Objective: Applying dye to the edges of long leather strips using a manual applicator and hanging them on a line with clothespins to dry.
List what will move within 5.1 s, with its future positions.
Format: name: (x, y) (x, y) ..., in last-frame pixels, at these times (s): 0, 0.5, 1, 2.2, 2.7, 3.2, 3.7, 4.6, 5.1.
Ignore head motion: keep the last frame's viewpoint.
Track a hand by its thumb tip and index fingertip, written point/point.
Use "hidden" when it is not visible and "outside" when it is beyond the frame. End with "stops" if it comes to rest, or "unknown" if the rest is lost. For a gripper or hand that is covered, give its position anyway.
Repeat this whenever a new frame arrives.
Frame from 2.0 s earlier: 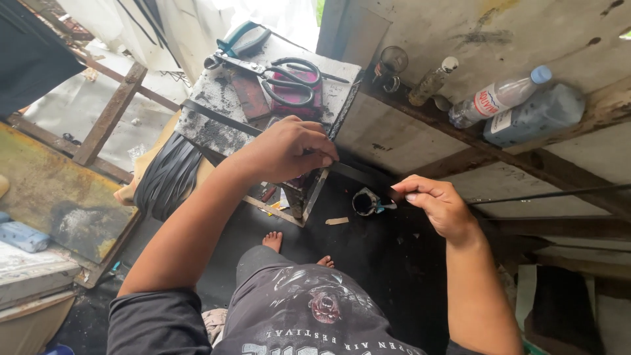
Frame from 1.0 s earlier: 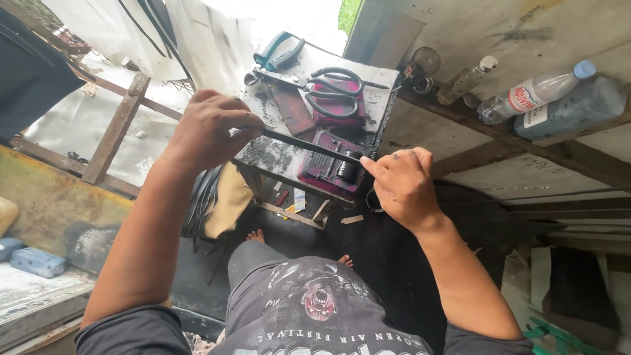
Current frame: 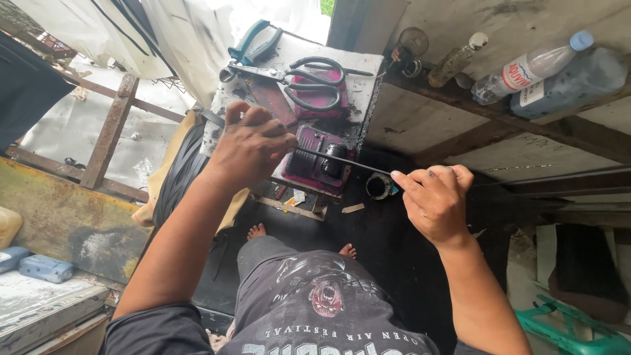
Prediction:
long black leather strip: (342, 161) (379, 170) (394, 171) (306, 142) (310, 145) (346, 156) (379, 167) (394, 172) (348, 156)
left hand: (291, 146)/(289, 148) (324, 155)/(327, 155) (353, 155)/(354, 152) (253, 123)/(255, 124) (258, 127)/(258, 131) (296, 139)/(293, 140) (327, 149)/(328, 149) (369, 160)/(371, 154) (301, 144)/(304, 137)
right hand: (414, 181)/(393, 176) (448, 193)/(430, 189) (454, 189)/(441, 182) (374, 165)/(358, 159) (378, 165)/(361, 159) (413, 176)/(396, 173) (443, 188)/(430, 184) (435, 181)/(422, 175) (404, 170)/(392, 165)

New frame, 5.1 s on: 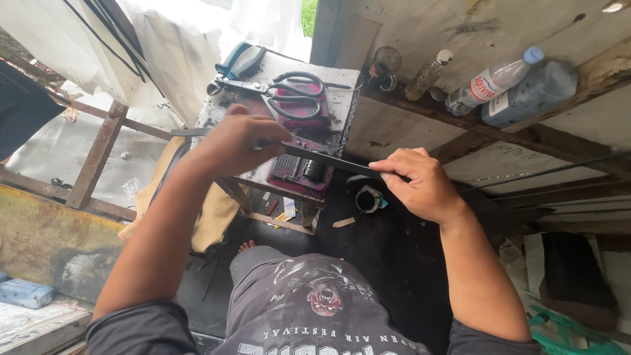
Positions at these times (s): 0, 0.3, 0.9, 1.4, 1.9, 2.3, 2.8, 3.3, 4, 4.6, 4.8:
long black leather strip: (330, 161) (294, 149) (281, 150) (317, 161) (353, 175) (366, 176) (367, 172) (324, 155) (272, 143) (298, 157) (317, 163)
left hand: (286, 151)/(289, 144) (243, 135)/(246, 132) (234, 134)/(234, 136) (270, 146)/(269, 148) (304, 161)/(306, 162) (319, 161)/(319, 160) (348, 164)/(348, 158) (277, 141)/(279, 133) (221, 127)/(222, 127) (246, 141)/(244, 146) (266, 150)/(264, 151)
right hand: (384, 173)/(372, 169) (356, 167)/(342, 161) (344, 168)/(327, 163) (378, 179)/(361, 175) (414, 195)/(399, 192) (416, 196)/(405, 192) (397, 181)/(387, 175) (380, 173)/(370, 166) (335, 163)/(320, 156) (358, 172)/(343, 168) (379, 181)/(364, 178)

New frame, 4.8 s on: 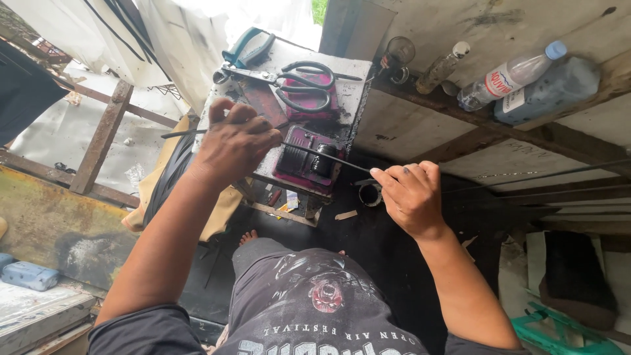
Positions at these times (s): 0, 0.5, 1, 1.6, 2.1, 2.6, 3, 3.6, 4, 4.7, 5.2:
long black leather strip: (326, 156) (364, 171) (383, 176) (377, 166) (312, 142) (274, 131) (279, 138) (330, 158) (362, 169) (382, 177) (404, 186)
left hand: (274, 141)/(272, 142) (308, 154)/(310, 155) (337, 154)/(337, 151) (356, 150)/(360, 146) (249, 119)/(249, 120) (213, 103)/(202, 121) (217, 117)/(215, 120) (264, 135)/(265, 138) (298, 152)/(301, 151) (312, 158)/(317, 157) (338, 163)/(334, 168)
right hand: (390, 176)/(374, 173) (425, 192)/(410, 189) (430, 195)/(421, 188) (407, 178)/(399, 168) (383, 168)/(374, 162) (351, 151)/(334, 148) (350, 160)/(337, 155) (396, 179)/(382, 176) (432, 194)/(419, 191) (452, 203)/(441, 200) (474, 208)/(464, 206)

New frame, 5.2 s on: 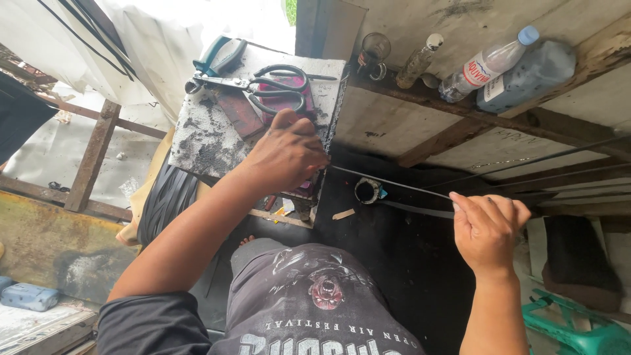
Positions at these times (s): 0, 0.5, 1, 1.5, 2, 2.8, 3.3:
long black leather strip: (389, 182) (395, 185) (374, 166) (370, 160) (395, 163) (487, 215) (523, 246)
left hand: (321, 164)/(316, 169) (322, 154)/(322, 155) (299, 148)/(303, 152) (302, 150)/(301, 151) (329, 163)/(331, 161) (489, 196)/(487, 197) (550, 232)/(575, 233)
right hand: (462, 200)/(451, 198) (470, 190)/(462, 189) (444, 179)/(439, 178) (439, 175)/(434, 175) (465, 196)/(461, 190) (496, 241)/(478, 236) (507, 247)/(503, 233)

